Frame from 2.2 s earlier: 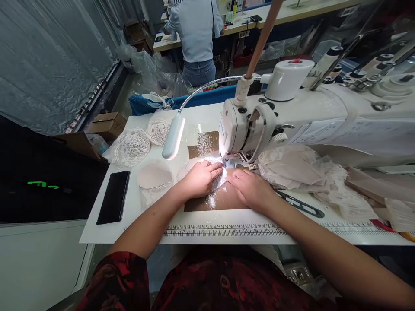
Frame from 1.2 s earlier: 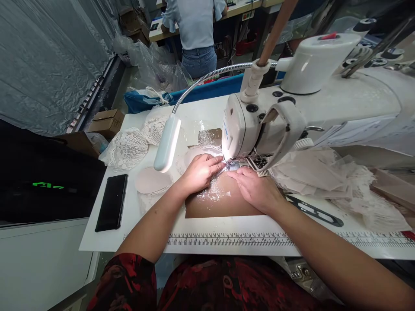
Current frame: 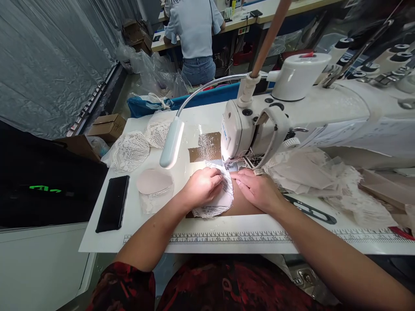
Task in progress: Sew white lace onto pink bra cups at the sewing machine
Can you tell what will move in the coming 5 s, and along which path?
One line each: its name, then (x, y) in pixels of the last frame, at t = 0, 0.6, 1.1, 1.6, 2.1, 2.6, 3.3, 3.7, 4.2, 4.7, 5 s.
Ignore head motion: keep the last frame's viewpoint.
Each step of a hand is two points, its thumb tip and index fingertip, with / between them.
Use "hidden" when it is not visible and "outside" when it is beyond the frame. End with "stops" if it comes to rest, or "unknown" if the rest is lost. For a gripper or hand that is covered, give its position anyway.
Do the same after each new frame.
pink bra cup with white lace: (213, 192) (211, 184) (210, 174) (206, 169) (204, 166) (205, 166) (208, 170) (208, 169) (208, 167) stops
left hand: (223, 185)/(224, 180) (218, 182)/(226, 173) (221, 181)/(227, 176) (222, 177)/(225, 169) (223, 185)/(228, 179) (225, 183)/(228, 176) (224, 182)/(219, 183) (225, 182)/(223, 182) (226, 187)/(225, 178) (221, 176)/(222, 179) (217, 184)/(224, 178)
right hand: (241, 181)/(229, 178) (237, 180)/(228, 177) (237, 181)/(228, 177) (235, 180)/(226, 174) (237, 180)/(226, 175) (237, 180)/(228, 174) (239, 180)/(230, 177) (237, 181)/(228, 178) (238, 179)/(228, 173) (231, 175)/(227, 172) (229, 175)/(228, 179)

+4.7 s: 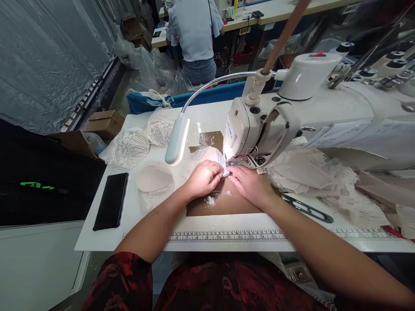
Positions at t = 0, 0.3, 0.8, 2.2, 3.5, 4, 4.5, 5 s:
pink bra cup with white lace: (207, 164) (207, 164) (207, 161) (190, 150) stops
pink bra cup with white lace: (155, 181) (155, 181) (155, 181) (156, 191) (228, 196) (222, 193) (220, 194) (218, 194)
left hand: (223, 175)/(223, 178) (218, 183)/(225, 177) (225, 182)/(226, 178) (151, 180)/(149, 180) (233, 188)/(234, 183) (228, 187)/(227, 171) (228, 186)/(228, 172) (224, 185)/(227, 172)
right hand: (232, 174)/(228, 171) (230, 174)/(228, 178) (237, 182)/(228, 177) (237, 179)/(227, 175) (237, 184)/(231, 180) (235, 181)/(231, 177) stops

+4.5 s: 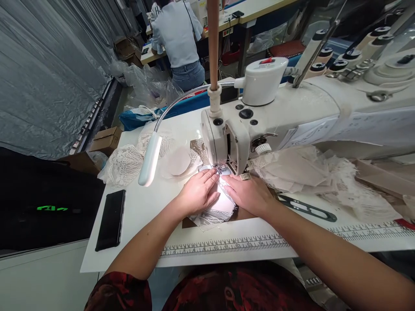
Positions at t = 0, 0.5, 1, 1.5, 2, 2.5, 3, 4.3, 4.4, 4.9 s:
pink bra cup with white lace: (214, 201) (212, 202) (207, 196) (205, 194) (204, 194) (203, 189) (204, 188) (202, 180) stops
left hand: (220, 193)/(220, 177) (216, 192)/(219, 177) (221, 198)/(221, 188) (217, 198)/(221, 186) (217, 199)/(223, 187) (216, 189)/(220, 179) (219, 194)/(224, 182) (215, 186)/(216, 172) (216, 188)/(216, 172) (214, 191)/(211, 189)

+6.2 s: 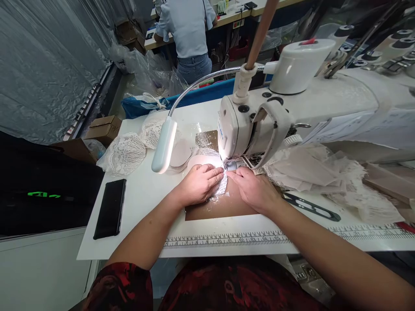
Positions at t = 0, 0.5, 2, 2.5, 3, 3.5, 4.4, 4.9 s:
pink bra cup with white lace: (207, 173) (208, 174) (208, 175) (209, 175) (207, 173) (207, 171) (203, 163) (203, 161)
left hand: (220, 186)/(225, 175) (215, 188)/(224, 183) (215, 189)/(226, 188) (215, 184)/(225, 176) (215, 184)/(224, 175) (213, 181)/(224, 172) (214, 176)/(224, 169) (215, 174)/(223, 165)
right hand: (241, 181)/(228, 175) (241, 190)/(226, 188) (240, 191)/(229, 190) (238, 192)/(229, 192) (238, 192)/(228, 191) (236, 187)/(228, 186) (242, 180)/(228, 174) (242, 180)/(228, 175)

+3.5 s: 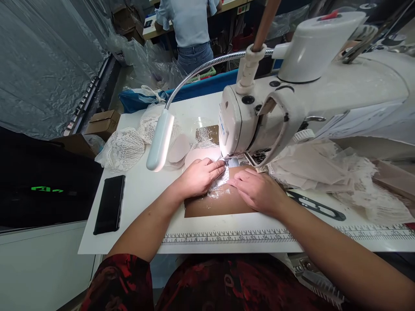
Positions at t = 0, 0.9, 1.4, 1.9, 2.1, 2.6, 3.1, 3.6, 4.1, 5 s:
pink bra cup with white lace: (207, 168) (203, 159) (203, 157) (213, 184) (213, 185) (213, 184) (212, 178) (209, 176) (210, 180) (208, 179)
right hand: (237, 185)/(228, 183) (243, 177)/(229, 171) (243, 177)/(229, 172) (241, 179)/(228, 174) (240, 179)/(230, 176) (240, 180)/(229, 175) (239, 178)/(227, 174) (231, 176)/(229, 180) (231, 175)/(231, 182) (232, 176)/(230, 178)

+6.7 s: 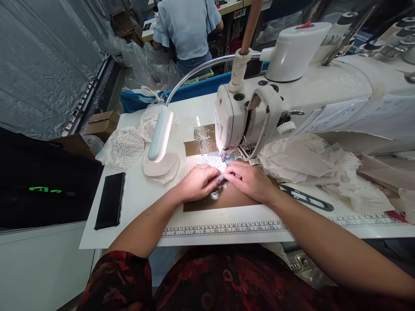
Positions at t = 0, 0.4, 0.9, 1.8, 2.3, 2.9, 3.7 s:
left hand: (220, 181)/(213, 185) (219, 170)/(210, 182) (223, 174)/(211, 183) (229, 183)/(216, 185) (223, 170)/(212, 183) (227, 181)/(213, 185) (222, 189)/(220, 179)
right hand: (227, 174)/(227, 178) (226, 177)/(223, 168) (228, 174)/(226, 177) (233, 173)/(227, 176) (225, 176)/(226, 171) (234, 169)/(234, 177) (233, 184)/(232, 188)

